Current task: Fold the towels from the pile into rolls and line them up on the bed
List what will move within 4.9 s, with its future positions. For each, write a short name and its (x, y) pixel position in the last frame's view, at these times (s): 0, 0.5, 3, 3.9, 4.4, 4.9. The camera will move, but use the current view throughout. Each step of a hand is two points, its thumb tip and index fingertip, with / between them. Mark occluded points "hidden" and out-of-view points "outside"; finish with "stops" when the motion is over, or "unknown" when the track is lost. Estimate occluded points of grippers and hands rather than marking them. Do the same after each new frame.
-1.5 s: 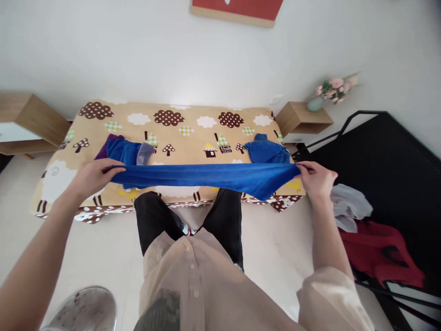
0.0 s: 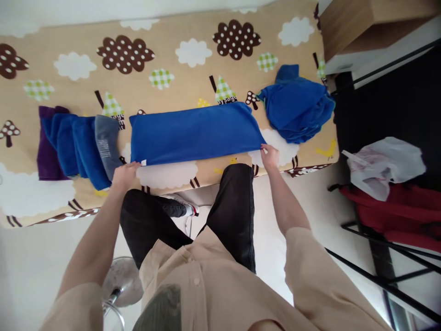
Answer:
blue towel: (196, 134) (198, 142) (195, 142) (185, 139) (192, 141) (192, 141)
left hand: (136, 170)/(141, 165) (139, 179)/(141, 176) (124, 119)/(117, 120) (152, 153)/(142, 147) (169, 198)/(162, 189) unknown
right hand: (263, 150)/(259, 148) (264, 161)/(260, 157) (259, 99)/(258, 101) (240, 139)/(242, 130) (253, 172)/(252, 168) (255, 209)/(250, 201)

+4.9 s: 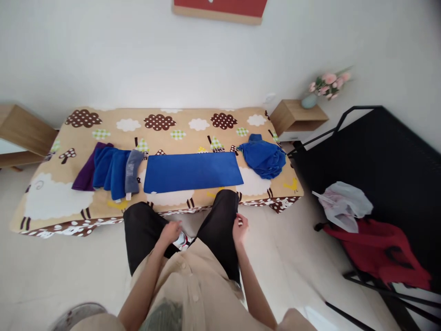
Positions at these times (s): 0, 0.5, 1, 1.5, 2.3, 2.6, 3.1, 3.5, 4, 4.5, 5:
blue towel: (194, 172) (194, 172) (194, 172) (194, 172) (194, 172) (195, 171) (195, 173) (196, 173) (199, 168) (195, 154) (193, 136)
right hand: (237, 218)/(235, 214) (192, 208)/(193, 203) (197, 194)/(199, 195) (195, 184)/(195, 188) (195, 187)/(195, 188) (195, 185)/(195, 188) (197, 186)/(195, 188) (198, 193)/(198, 194) (202, 193)/(202, 194) (232, 159)/(230, 168) (249, 114)/(249, 116)

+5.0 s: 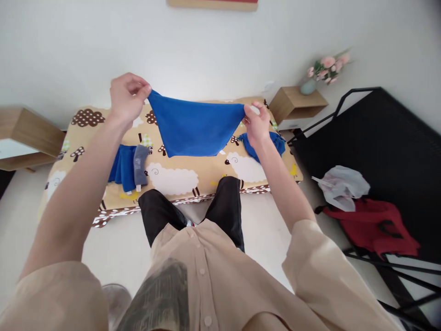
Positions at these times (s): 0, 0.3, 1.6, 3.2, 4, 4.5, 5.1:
blue towel: (196, 127) (195, 131) (187, 137) (193, 173) (194, 176) (194, 174) (194, 167)
left hand: (156, 85)/(149, 87) (150, 99)/(143, 100) (160, 144)/(158, 143) (178, 178)/(173, 179) (174, 157)/(175, 156) (175, 154)/(175, 153) (176, 147)/(174, 148)
right hand: (247, 102)/(247, 104) (250, 106)/(247, 110) (216, 140)/(218, 142) (207, 176)/(207, 174) (206, 152)/(206, 153) (206, 148)/(208, 151) (206, 143)/(208, 145)

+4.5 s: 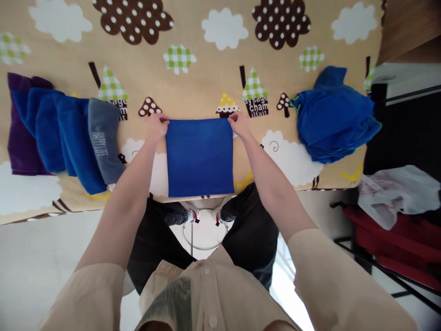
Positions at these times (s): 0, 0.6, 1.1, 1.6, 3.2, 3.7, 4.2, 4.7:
blue towel: (200, 157) (200, 145) (202, 145) (199, 148) (200, 165) (200, 161) (200, 156) (199, 162)
left hand: (168, 121)/(168, 119) (169, 108)/(165, 109) (188, 135)/(182, 120) (182, 192)/(174, 178) (173, 203)/(174, 193) (173, 197)/(172, 191) (175, 186)/(173, 182) (172, 193)/(171, 189)
right hand: (225, 115)/(227, 119) (227, 104)/(229, 108) (221, 125)/(224, 115) (222, 178)/(227, 165) (232, 192)/(230, 190) (231, 193)/(230, 187) (231, 181)/(231, 177) (230, 186)/(230, 183)

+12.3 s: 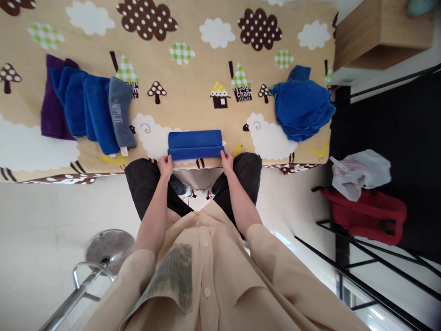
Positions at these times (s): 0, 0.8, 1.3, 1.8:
right hand: (221, 149)/(222, 156) (220, 151)/(219, 147) (220, 156)/(219, 146) (220, 143)/(221, 150)

